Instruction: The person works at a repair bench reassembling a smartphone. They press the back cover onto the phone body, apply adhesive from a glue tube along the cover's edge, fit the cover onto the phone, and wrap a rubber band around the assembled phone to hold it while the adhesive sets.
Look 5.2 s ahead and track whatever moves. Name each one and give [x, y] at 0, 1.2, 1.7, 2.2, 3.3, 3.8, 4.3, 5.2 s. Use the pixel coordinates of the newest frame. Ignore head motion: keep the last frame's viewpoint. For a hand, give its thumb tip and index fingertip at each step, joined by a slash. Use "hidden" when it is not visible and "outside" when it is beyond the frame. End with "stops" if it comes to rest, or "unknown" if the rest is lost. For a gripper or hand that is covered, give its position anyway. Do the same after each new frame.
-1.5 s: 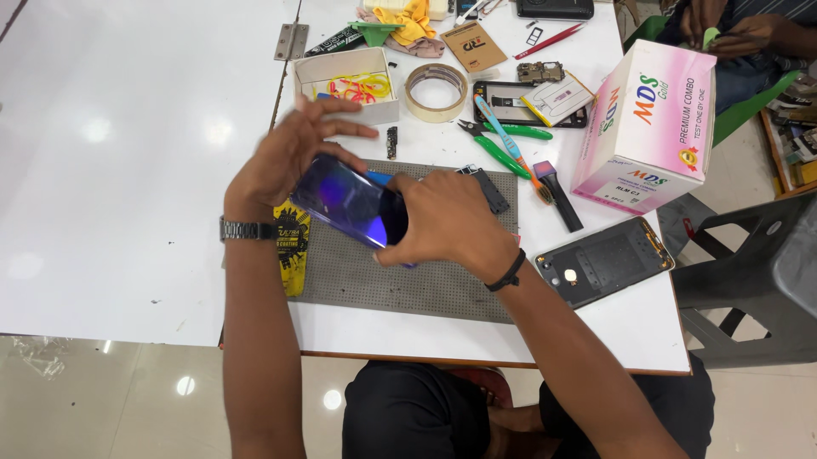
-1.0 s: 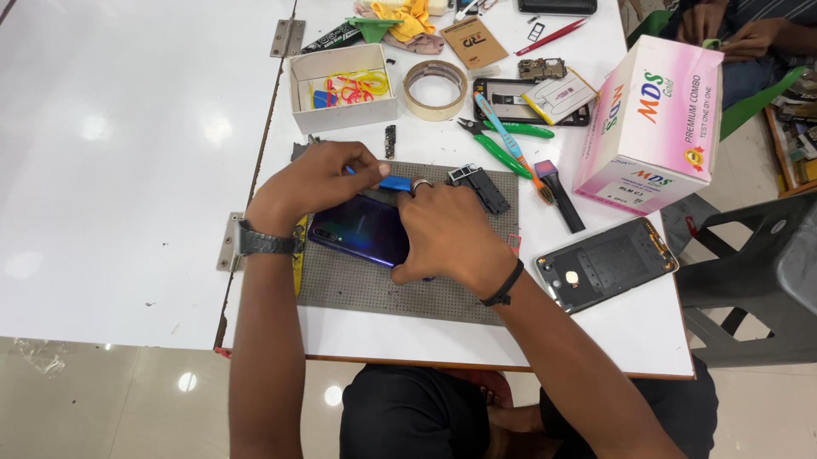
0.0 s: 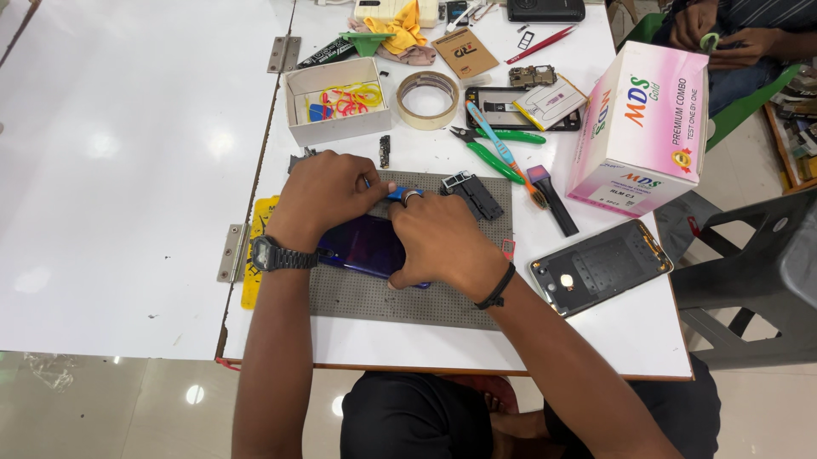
phone back cover, glossy purple outside and black inside: [368, 247] [350, 149] [331, 152] [301, 149] [288, 159] [280, 160] [293, 159] [351, 157]
black and green glue tube: [332, 52] [332, 52] [332, 52] [332, 52] hidden [305, 59] outside [434, 160]
left hand: [391, 189]/[370, 194] [298, 97]/[331, 83] [270, 111]/[327, 96] [213, 122]/[268, 86] [176, 130]/[210, 74] [162, 125]/[208, 66] [183, 114]/[228, 57] [306, 118]/[314, 77]
right hand: [399, 285]/[411, 226] [355, 220]/[353, 177] [342, 237]/[341, 182] [331, 253]/[324, 195] [300, 57]/[273, 52] [310, 66]/[279, 69] outside [415, 153]/[424, 140]

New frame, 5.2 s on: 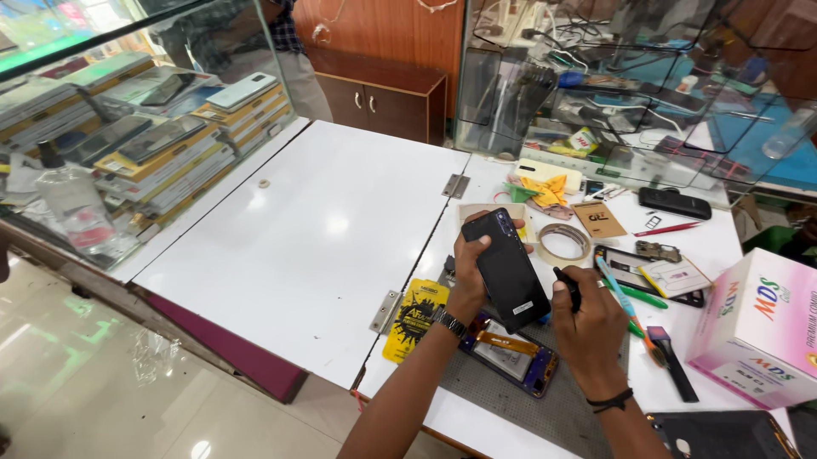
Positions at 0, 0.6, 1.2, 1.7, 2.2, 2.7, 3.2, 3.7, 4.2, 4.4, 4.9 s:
phone back cover, glossy purple outside and black inside: [507, 269] [540, 297] [515, 300] [513, 296] [508, 295] [471, 257] [491, 274] [485, 275] [468, 277] [466, 274] [471, 281]
black and green glue tube: [571, 291] [586, 284] [630, 334] [623, 336] [618, 338] [603, 286] [590, 293] [598, 298] [609, 307] [587, 308] [566, 311]
left hand: [486, 235]/[497, 211] [548, 264]/[556, 247] [533, 273]/[529, 269] [527, 262]/[519, 267] [520, 256]/[511, 267] [462, 216]/[468, 224] [500, 240]/[489, 245] [492, 244]/[487, 248] [468, 246]/[464, 255] [461, 242]/[462, 249] [481, 254]/[476, 250]
right hand: [559, 281]/[567, 274] [570, 275]/[586, 264] [547, 286]/[565, 273] [544, 282]/[560, 267] [535, 281]/[546, 268] [571, 267]/[592, 265] [562, 273]/[568, 277] [572, 277]/[567, 289] [678, 269]/[637, 267] [637, 260]/[598, 257] [600, 257]/[566, 264]

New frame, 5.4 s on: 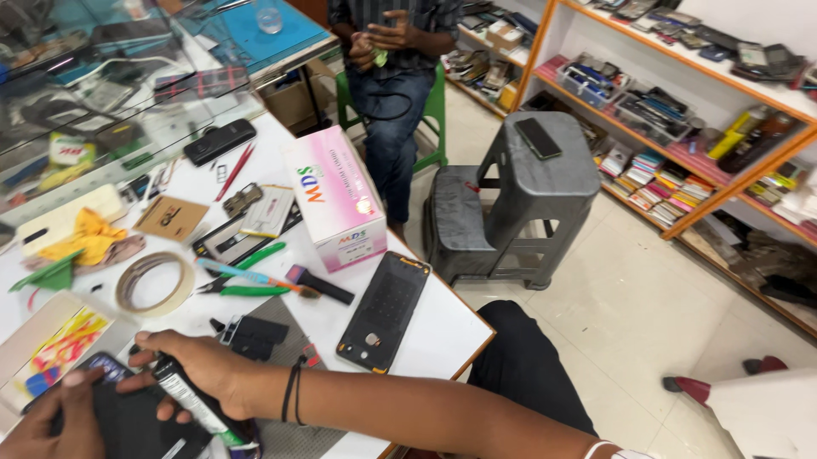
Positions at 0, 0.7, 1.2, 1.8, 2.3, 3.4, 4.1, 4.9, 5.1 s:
phone back cover, glossy purple outside and black inside: [125, 416] [66, 430] [74, 421] [56, 432] [40, 436] [30, 443] [90, 433] [70, 441] [73, 443]
black and green glue tube: [198, 402] [203, 383] [206, 383] [198, 408] [196, 374] [208, 372] [157, 329] [63, 372] [73, 373]
left hand: [83, 376]/[94, 372] outside [10, 409]/[5, 404] outside outside outside outside/[83, 371] outside/[13, 396] outside/[11, 401]
right hand: [145, 337]/[130, 368] [161, 316]/[145, 352] [161, 314]/[148, 349] [139, 347]/[129, 386] [171, 293]/[139, 343] [175, 301]/[148, 342] [146, 353]/[153, 289] [146, 390]/[129, 334] [146, 410]/[111, 361]

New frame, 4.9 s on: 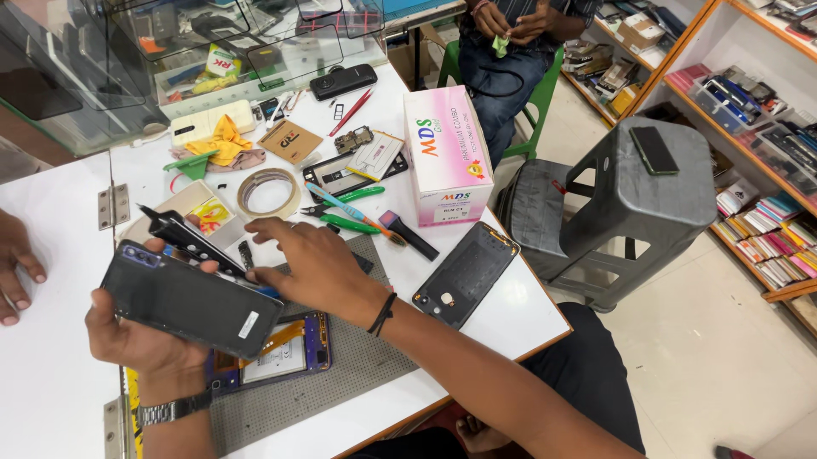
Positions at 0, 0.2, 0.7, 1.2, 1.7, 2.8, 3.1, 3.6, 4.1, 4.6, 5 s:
phone back cover, glossy purple outside and black inside: [190, 301] [192, 303] [218, 299] [220, 293] [221, 291] [237, 300] [237, 301] [235, 301] stops
black and green glue tube: [198, 244] [202, 248] [241, 221] [286, 197] [269, 220] [245, 259] [245, 253] [244, 258] [243, 257] [244, 259] [241, 265]
left hand: [98, 297]/[159, 251] [94, 304]/[157, 255] [147, 293]/[212, 249] [94, 281]/[208, 229] [87, 289]/[193, 212] [98, 291]/[215, 218] [100, 292]/[219, 220] [96, 293]/[215, 221] [93, 292]/[218, 219] [95, 290]/[218, 221] [85, 293]/[190, 217]
right hand: [253, 279]/[250, 228] [249, 295]/[233, 246] [288, 198]/[285, 208] [338, 176]/[289, 179] [313, 198]/[273, 206] [287, 224]/[253, 240] [287, 222]/[254, 235] [280, 229]/[253, 239] [278, 229]/[253, 239] [278, 228]/[253, 239] [270, 234]/[252, 249]

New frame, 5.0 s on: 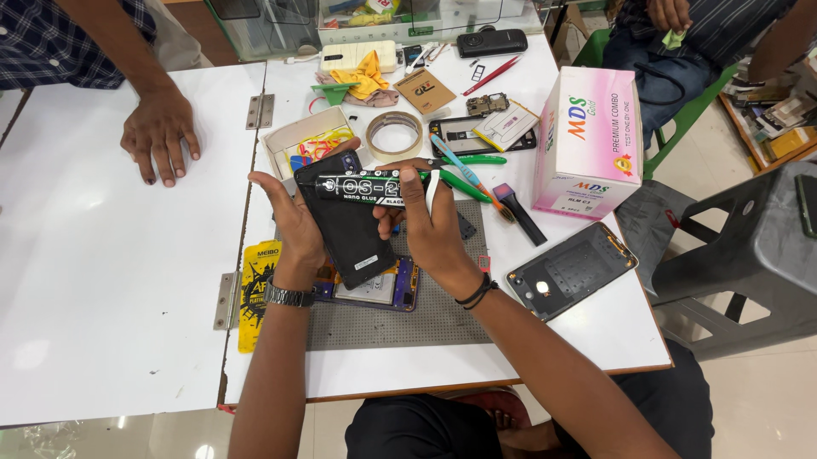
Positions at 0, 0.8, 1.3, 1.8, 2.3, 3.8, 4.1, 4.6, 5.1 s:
phone back cover, glossy purple outside and black inside: [345, 222] [339, 220] [334, 218] [327, 214] [317, 205] [282, 197] [280, 197] stops
black and green glue tube: [370, 190] [366, 193] [360, 198] [353, 203] [353, 210] [346, 231] [347, 234] [349, 235] [356, 232]
left hand: [244, 173]/[332, 135] [238, 173]/[342, 142] [233, 171]/[337, 139] [215, 176]/[325, 131] [203, 177]/[314, 127] [167, 188]/[264, 126] [164, 192]/[260, 128] [161, 190]/[254, 127] [159, 193]/[250, 125]
right hand: [408, 168]/[381, 179] [402, 172]/[377, 181] [396, 175]/[369, 187] [387, 182]/[365, 194] [381, 185]/[360, 200] [365, 201]/[361, 221] [362, 201]/[361, 222] [366, 201]/[365, 220] [369, 198]/[369, 218]

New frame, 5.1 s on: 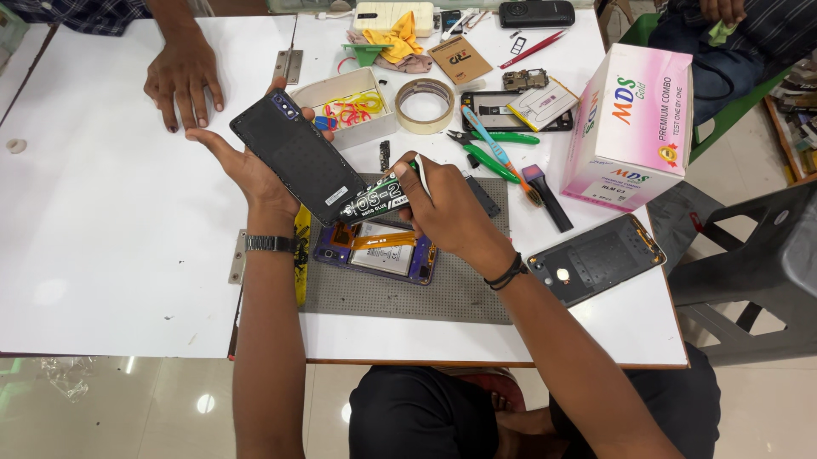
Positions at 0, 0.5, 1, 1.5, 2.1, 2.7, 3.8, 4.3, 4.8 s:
phone back cover, glossy purple outside and black inside: [297, 157] [296, 155] [291, 155] [293, 155] [300, 159] [345, 178] [364, 191] stops
black and green glue tube: [379, 199] [389, 188] [402, 176] [407, 171] [410, 164] [411, 135] [408, 141] [412, 141] [418, 137]
left hand: [183, 140]/[278, 78] [181, 138]/[277, 79] [176, 138]/[272, 77] [177, 139]/[273, 78] [187, 133]/[289, 83] [242, 120]/[364, 101] [274, 123]/[389, 116] [267, 121]/[385, 116] [261, 120]/[379, 112]
right hand: [397, 165]/[393, 186] [407, 155]/[407, 180] [424, 143]/[423, 168] [429, 136]/[426, 161] [434, 131]/[432, 157] [468, 116]/[414, 126] [451, 125]/[415, 129] [453, 126]/[419, 131] [460, 121]/[426, 125]

